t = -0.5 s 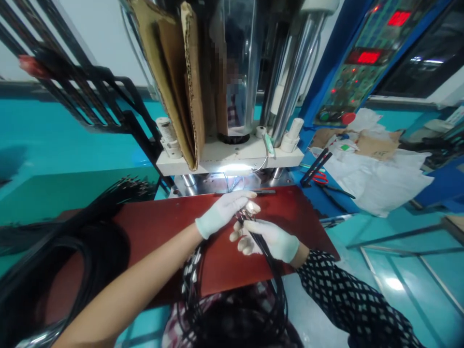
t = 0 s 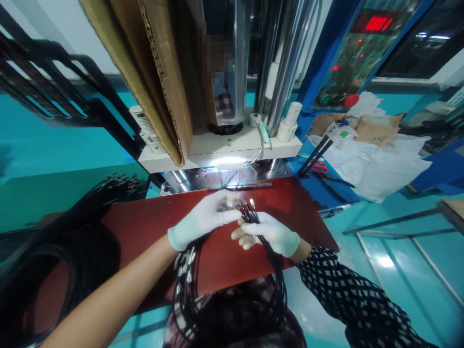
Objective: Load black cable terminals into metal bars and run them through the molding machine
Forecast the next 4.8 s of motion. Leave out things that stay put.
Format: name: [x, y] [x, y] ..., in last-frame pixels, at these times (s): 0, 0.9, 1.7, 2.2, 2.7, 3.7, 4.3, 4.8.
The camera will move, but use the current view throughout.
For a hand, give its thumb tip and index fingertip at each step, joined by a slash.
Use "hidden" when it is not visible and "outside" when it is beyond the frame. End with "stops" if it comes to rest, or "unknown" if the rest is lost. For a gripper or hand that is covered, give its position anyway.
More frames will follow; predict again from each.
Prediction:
bundle of black cables with bare metal terminals: [273, 259] [274, 258] [274, 258] [271, 253] [267, 260] [267, 274] [270, 283] [268, 283]
long metal terminal bar: [243, 188] [243, 188] [243, 188] [238, 186] [220, 196] [214, 212] [215, 215] [217, 217]
left hand: [241, 211]/[238, 204] [245, 215]/[242, 210] [235, 213]/[229, 212] [217, 189]/[217, 185] [206, 203]/[203, 201] [217, 202]/[225, 219] [216, 208]/[221, 224] [217, 211]/[221, 226]
right hand: [242, 225]/[237, 225] [243, 225]/[240, 220] [243, 221]/[239, 221] [237, 215]/[238, 222] [232, 212]/[227, 223] [216, 235]/[225, 246] [219, 242]/[223, 252] [221, 241]/[226, 240]

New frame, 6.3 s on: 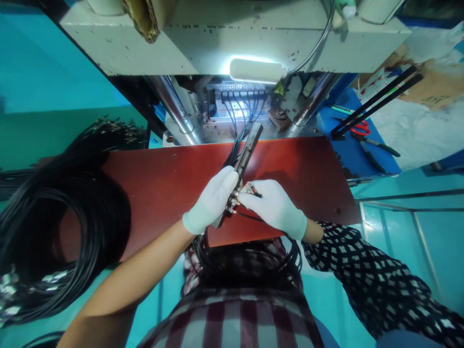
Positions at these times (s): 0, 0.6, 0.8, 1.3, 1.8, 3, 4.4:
bundle of black cables with bare metal terminals: [291, 247] [285, 228] [288, 232] [288, 234] [291, 237] [289, 232] [288, 232]
long metal terminal bar: [239, 175] [238, 177] [238, 177] [238, 177] [241, 177] [241, 178] [246, 185]
left hand: [239, 173]/[237, 189] [238, 173]/[239, 190] [238, 172]/[238, 190] [238, 172]/[238, 189] [238, 176]/[240, 192] [240, 175]/[241, 192] [245, 183]/[238, 198]
right hand: [239, 195]/[252, 208] [262, 192]/[255, 188] [252, 204]/[256, 198] [257, 204]/[252, 207] [250, 208]/[255, 211] [250, 198]/[255, 205] [256, 187]/[262, 196]

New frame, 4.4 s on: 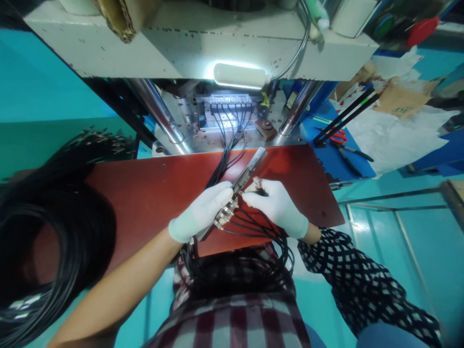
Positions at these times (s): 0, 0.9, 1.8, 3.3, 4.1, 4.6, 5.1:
left hand: [233, 190]/[227, 205] [231, 189]/[232, 200] [233, 189]/[235, 201] [237, 195]/[244, 175] [236, 197]/[245, 174] [238, 196]/[250, 176] [238, 197]/[251, 175]
right hand: [244, 194]/[249, 202] [269, 191]/[263, 180] [280, 176]/[273, 180] [247, 185]/[252, 194] [293, 180]/[287, 183] [267, 181]/[265, 187] [263, 185]/[257, 186]

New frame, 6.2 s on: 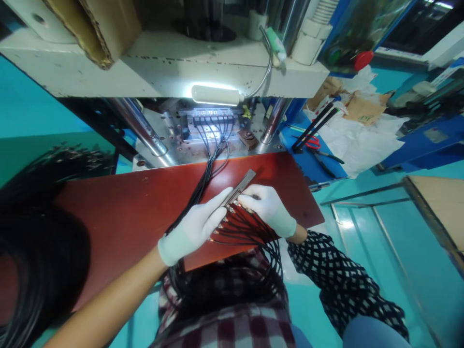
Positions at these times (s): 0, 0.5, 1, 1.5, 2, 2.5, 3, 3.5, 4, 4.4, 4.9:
bundle of black cables with bare metal terminals: [267, 242] [267, 244] [266, 252] [261, 241] [263, 240] [265, 240] [265, 241] [265, 247] [263, 253] [262, 261] [261, 268]
left hand: [225, 214]/[231, 189] [223, 210]/[234, 187] [215, 209]/[233, 193] [223, 211]/[234, 185] [224, 211]/[233, 185] [224, 210]/[231, 185] [225, 210]/[231, 186] [223, 208]/[231, 186] [222, 207]/[231, 186] stops
right hand: [238, 196]/[240, 204] [303, 184]/[294, 179] [259, 187]/[258, 198] [245, 192]/[254, 206] [249, 193]/[245, 193] [251, 191]/[253, 200] [246, 196]/[248, 200] [241, 202]/[243, 204] [236, 208]/[238, 211] [229, 217]/[231, 217] [224, 223]/[227, 225]

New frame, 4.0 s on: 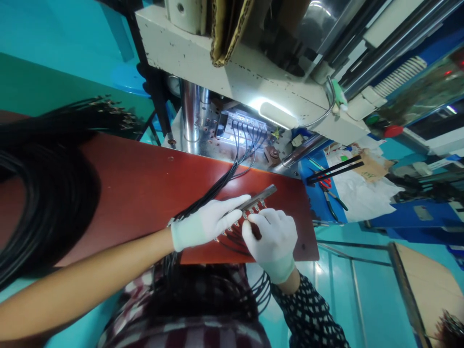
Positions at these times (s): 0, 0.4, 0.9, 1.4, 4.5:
bundle of black cables with bare metal terminals: [257, 273] [254, 280] [250, 287] [249, 292] [264, 243]
bundle of black cables with molded ends: [212, 191] [212, 191] [212, 191] [212, 191] [108, 191]
long metal terminal bar: [247, 121] [247, 121] [247, 121] [247, 121] [229, 162]
left hand: [240, 214]/[250, 196] [241, 214]/[250, 195] [240, 211]/[251, 196] [241, 210]/[252, 198] [144, 101]/[139, 101]
right hand: [249, 219]/[251, 223] [242, 225]/[244, 226] [235, 229]/[237, 233] [228, 232]/[232, 238] [235, 167]/[237, 167]

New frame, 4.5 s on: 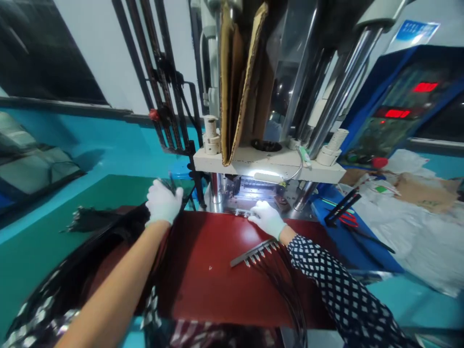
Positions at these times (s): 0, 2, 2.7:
bundle of black cables with molded ends: [164, 249] [180, 236] hidden
left hand: [191, 187]/[189, 187] [237, 217]/[237, 214] [236, 213]/[234, 207]
right hand: [250, 217]/[253, 218] [258, 201]/[256, 209] outside

